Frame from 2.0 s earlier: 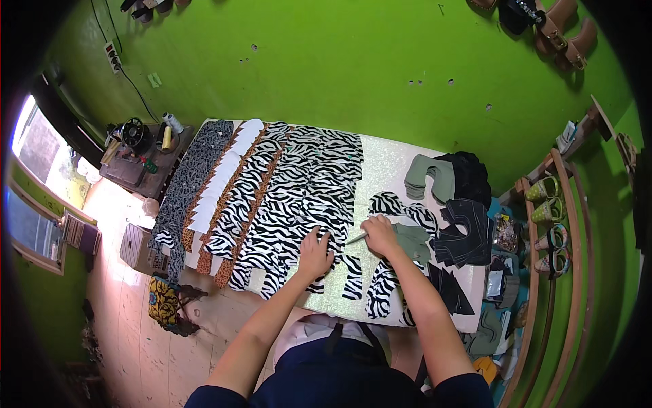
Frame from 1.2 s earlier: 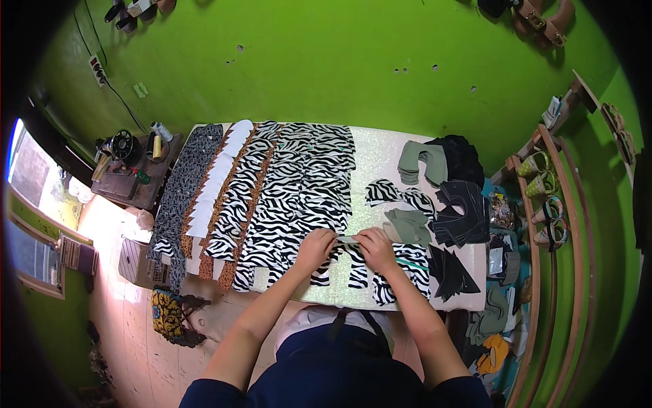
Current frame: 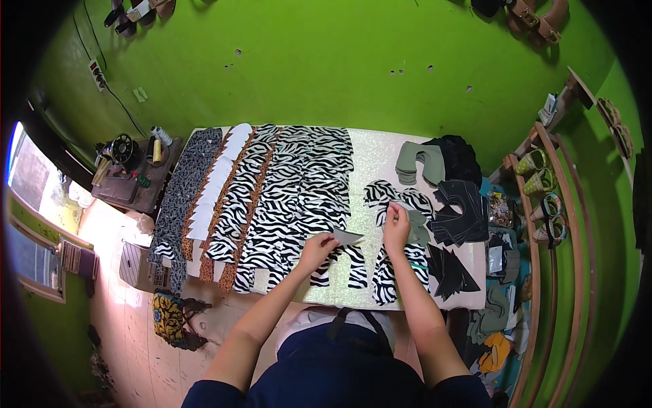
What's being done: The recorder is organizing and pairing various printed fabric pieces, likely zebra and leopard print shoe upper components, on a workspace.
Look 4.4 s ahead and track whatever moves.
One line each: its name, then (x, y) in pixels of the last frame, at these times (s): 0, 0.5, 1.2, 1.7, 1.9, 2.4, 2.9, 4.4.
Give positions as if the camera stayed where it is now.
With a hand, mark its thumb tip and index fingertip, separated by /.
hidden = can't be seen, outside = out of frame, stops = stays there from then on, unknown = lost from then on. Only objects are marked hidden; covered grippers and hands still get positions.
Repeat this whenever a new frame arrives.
U-shaped zebra fabric piece: (343, 252) (343, 252) (343, 252) (343, 252) (343, 252) (343, 252) (338, 253) (312, 235)
small zebra fabric piece: (346, 239) (341, 240) (337, 249) (335, 248) (336, 248) (340, 248) (338, 248) (313, 229)
left hand: (336, 241)/(336, 239) (326, 234)/(328, 232) (324, 253)/(319, 255) (321, 262)/(324, 251) (324, 274)/(332, 260) (325, 269)/(330, 260) (327, 259)/(325, 256) (297, 234)/(294, 225)
right hand: (389, 209)/(388, 205) (355, 239)/(353, 239) (352, 251)/(353, 246) (352, 259)/(347, 251) (350, 262)/(343, 255) (359, 268)/(351, 258) (349, 257)/(355, 241) (329, 239)/(335, 228)

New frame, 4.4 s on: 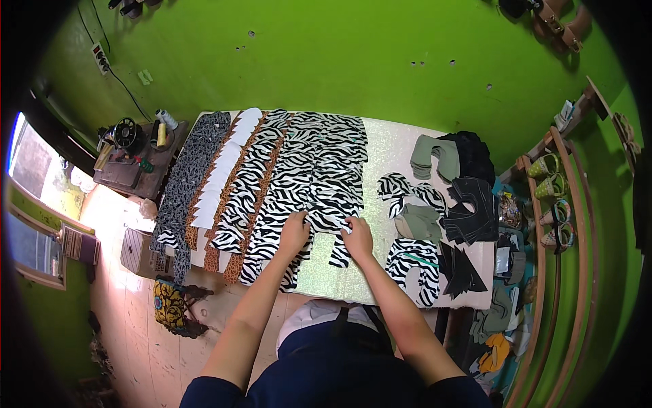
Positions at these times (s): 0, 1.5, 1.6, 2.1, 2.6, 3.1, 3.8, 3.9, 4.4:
U-shaped zebra piece with green edge: (416, 257) (415, 255) (413, 254) (381, 250) (360, 249) (359, 240) (363, 247) stops
small zebra fabric piece: (395, 207) (395, 207) (395, 207) (395, 207) (395, 207) (395, 207) (395, 200) (376, 204) (359, 238)
left hand: (308, 224)/(306, 215) (403, 270)/(395, 251) (400, 267)/(392, 247) (365, 238)/(370, 248) (346, 244)/(345, 241) (342, 236)/(342, 229) (368, 226)/(369, 212) (365, 223)/(363, 204) (348, 238)/(346, 237)
right hand: (342, 231)/(348, 220) (423, 263)/(428, 251) (421, 262)/(426, 250) (394, 245)/(393, 240) (371, 254)/(371, 245) (372, 247)/(374, 236) (391, 205)/(397, 201) (382, 210)/(383, 206) (367, 243)/(367, 234)

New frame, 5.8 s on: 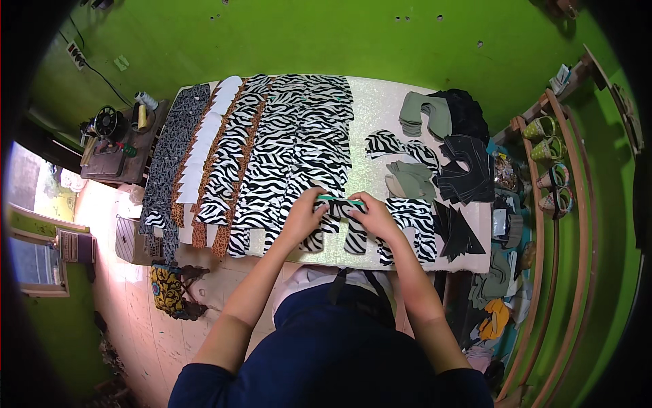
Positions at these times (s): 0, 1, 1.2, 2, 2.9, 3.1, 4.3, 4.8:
U-shaped zebra piece with green edge: (339, 207) (306, 199) stops
U-shaped zebra fabric piece: (410, 215) (410, 215) (410, 215) (406, 217) (356, 186) stops
small zebra fabric piece: (339, 209) (308, 206) (308, 206) (308, 206) hidden hidden hidden hidden
small zebra fabric piece: hidden hidden hidden hidden (383, 142) (379, 145) (376, 151) (358, 186)
left hand: (326, 207)/(322, 191) (350, 220)/(350, 210) (389, 237)/(381, 216) (390, 226)/(387, 208) (353, 179)/(349, 162) (364, 165)/(361, 152) (361, 156)/(357, 153) (344, 191)/(345, 184)
right hand: (351, 214)/(351, 201) (381, 216)/(378, 204) (410, 229)/(409, 212) (410, 226)/(407, 213) (365, 177)/(367, 165) (380, 154)/(384, 142) (385, 160)/(386, 154) (366, 199)/(366, 187)

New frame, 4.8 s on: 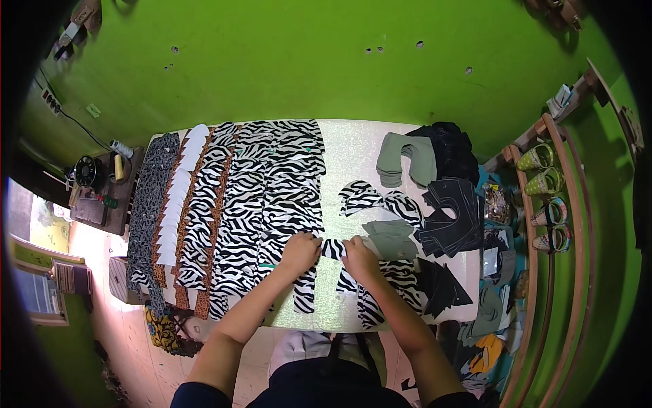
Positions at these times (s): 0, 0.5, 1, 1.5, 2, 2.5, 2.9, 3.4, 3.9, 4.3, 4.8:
U-shaped zebra fabric piece: (330, 253) (332, 255) (333, 259) (288, 284) (284, 283) (279, 286) stops
U-shaped zebra fabric piece: (393, 275) (393, 275) (393, 275) (393, 275) (393, 275) (393, 275) (391, 275) (397, 273) (346, 274) (339, 269) (339, 269)
small zebra fabric piece: (332, 248) (334, 250) (335, 255) (288, 278) (285, 278) stops
left hand: (319, 250)/(320, 242) (319, 249)/(322, 242) (315, 256)/(312, 243) (272, 277)/(265, 266) (273, 281)/(271, 269) (336, 291)/(338, 284) (379, 293)/(369, 272) (389, 288)/(383, 268) (333, 276)/(329, 257) (335, 250)/(328, 233) (354, 216)/(348, 201)
right hand: (343, 257)/(343, 244) (343, 256)/(348, 244) (349, 256)/(353, 244) (308, 281)/(310, 264) (308, 283)/(310, 270) (377, 283)/(377, 269) (400, 281)/(398, 266) (402, 281)/(402, 268) (348, 274)/(347, 261) (358, 221)/(359, 208) (366, 206)/(369, 197)

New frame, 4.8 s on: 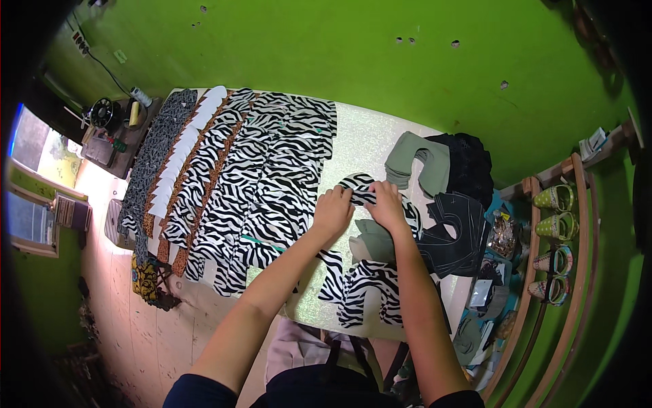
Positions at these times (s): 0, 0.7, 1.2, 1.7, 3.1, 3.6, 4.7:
U-shaped zebra fabric piece: (328, 259) (328, 259) (328, 259) (328, 259) (261, 266) (253, 264) (253, 264)
small zebra fabric piece: (360, 194) (326, 241) (314, 253) (317, 255) (261, 258) stops
left hand: (353, 209)/(351, 192) (311, 237)/(308, 238) (302, 253)/(304, 244) (300, 253)/(307, 244) (258, 280)/(260, 262) (264, 282)/(262, 263) (368, 295)/(371, 273)
right hand: (368, 202)/(373, 193) (344, 243)/(344, 238) (332, 256)/(329, 245) (331, 258)/(334, 245) (268, 284)/(275, 267) (273, 289)/(277, 276) (389, 288)/(390, 279)

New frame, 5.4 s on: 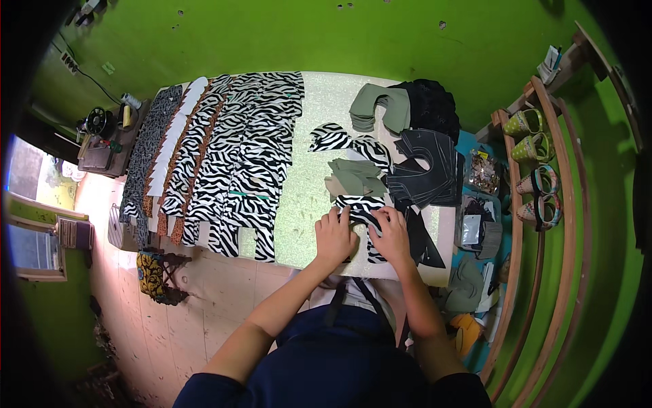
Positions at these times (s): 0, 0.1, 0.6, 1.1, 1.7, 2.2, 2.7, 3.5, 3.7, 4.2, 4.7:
U-shaped zebra fabric piece: (362, 212) (362, 212) (346, 209) (292, 191) (295, 193) (295, 193) (295, 193) (295, 193) (292, 194) (281, 195) (245, 223)
small zebra fabric piece: (330, 138) (330, 138) (330, 138) (330, 138) (330, 142) (312, 158) (292, 189) (295, 189) (295, 190) (286, 190) (251, 217)
left hand: (351, 232)/(346, 206) (350, 229)/(345, 203) (332, 219)/(326, 192) (284, 205)/(278, 182) (312, 169)/(314, 154) (305, 164)/(302, 164) (282, 200)/(276, 198) (283, 194)/(281, 186) (281, 193)/(281, 186) (274, 197)/(269, 183) (242, 225)/(238, 214)
right hand: (373, 227)/(375, 211) (373, 225)/(375, 210) (355, 210)/(355, 197) (302, 196)/(303, 184) (345, 154)/(348, 137) (326, 166)/(326, 159) (305, 202)/(308, 187) (306, 195)/(311, 189) (305, 197)/(310, 184) (308, 198)/(312, 189) (270, 228)/(275, 217)

